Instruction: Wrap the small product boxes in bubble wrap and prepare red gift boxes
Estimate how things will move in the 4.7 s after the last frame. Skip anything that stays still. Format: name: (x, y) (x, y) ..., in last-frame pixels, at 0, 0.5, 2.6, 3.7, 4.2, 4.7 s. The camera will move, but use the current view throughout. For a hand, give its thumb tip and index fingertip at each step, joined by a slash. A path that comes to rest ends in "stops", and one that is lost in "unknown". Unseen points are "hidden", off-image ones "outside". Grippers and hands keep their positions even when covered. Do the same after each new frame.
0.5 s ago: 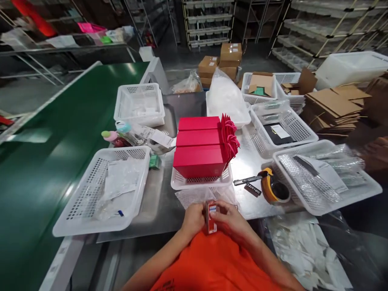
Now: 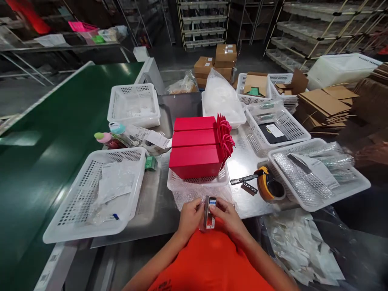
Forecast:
small red and black product box: (210, 213) (214, 213) (206, 198) hidden hidden hidden
small black and orange product box: (249, 188) (249, 188) (250, 187) (212, 210) hidden hidden
small bubble wrap pouch: (200, 195) (211, 202) (216, 197) (196, 194) (192, 194) (207, 198)
left hand: (205, 203)/(202, 213) (210, 210)/(204, 223) (103, 166)/(95, 171) (195, 193)/(196, 191) (210, 210)/(217, 207) (213, 210)/(213, 211)
right hand: (208, 204)/(204, 205) (216, 199)/(214, 192) (247, 183)/(249, 181) (205, 214)/(205, 207) (210, 204)/(210, 205) (208, 208)/(209, 208)

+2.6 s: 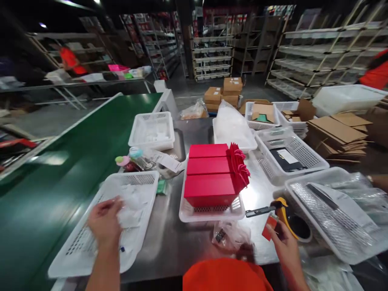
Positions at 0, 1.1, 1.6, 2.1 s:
small black and orange product box: (270, 227) (240, 272) hidden hidden
small bubble wrap pouch: (232, 237) (209, 231) (206, 231) (221, 237)
left hand: (122, 197)/(114, 202) (212, 234)/(211, 230) (230, 259)/(237, 255) (233, 260)/(232, 259)
right hand: (267, 222)/(267, 219) (226, 267)/(224, 254) (228, 250)/(227, 249) (224, 253)/(225, 252)

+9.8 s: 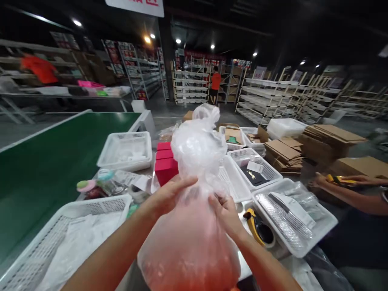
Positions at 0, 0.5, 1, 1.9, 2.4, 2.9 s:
large clear plastic bag of bubble wrap: (194, 202) (152, 224) (154, 240) (170, 227) (206, 202) (176, 216)
right hand: (206, 195)/(201, 198) (202, 193)/(212, 198) (201, 217)/(191, 204) (190, 201)/(197, 177) (226, 141)/(212, 147) (203, 185)/(184, 172)

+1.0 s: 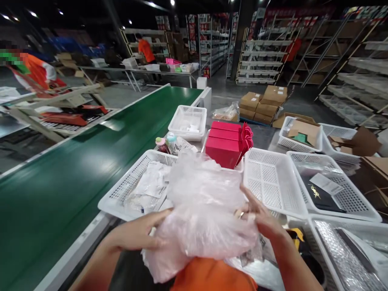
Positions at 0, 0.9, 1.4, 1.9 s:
large clear plastic bag of bubble wrap: (200, 214) (215, 211) (262, 209) (224, 206)
left hand: (165, 239)/(176, 213) (176, 216)/(168, 218) (203, 243)/(188, 246) (213, 218)/(210, 227)
right hand: (249, 221)/(239, 199) (240, 197)/(250, 173) (320, 143)/(285, 145) (272, 192)/(244, 164)

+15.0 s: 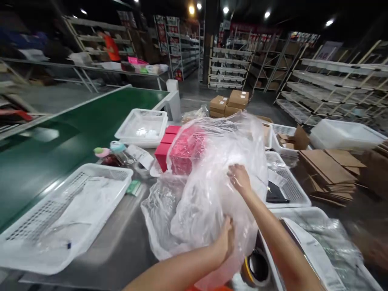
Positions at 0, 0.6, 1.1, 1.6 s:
large clear plastic bag of bubble wrap: (215, 190) (206, 184) (208, 170) (241, 177)
white perforated plastic basket: (167, 173) (167, 173) (167, 173) (176, 174)
right hand: (237, 164)/(235, 160) (222, 178)/(220, 172) (207, 219)/(209, 203) (246, 222)/(240, 215)

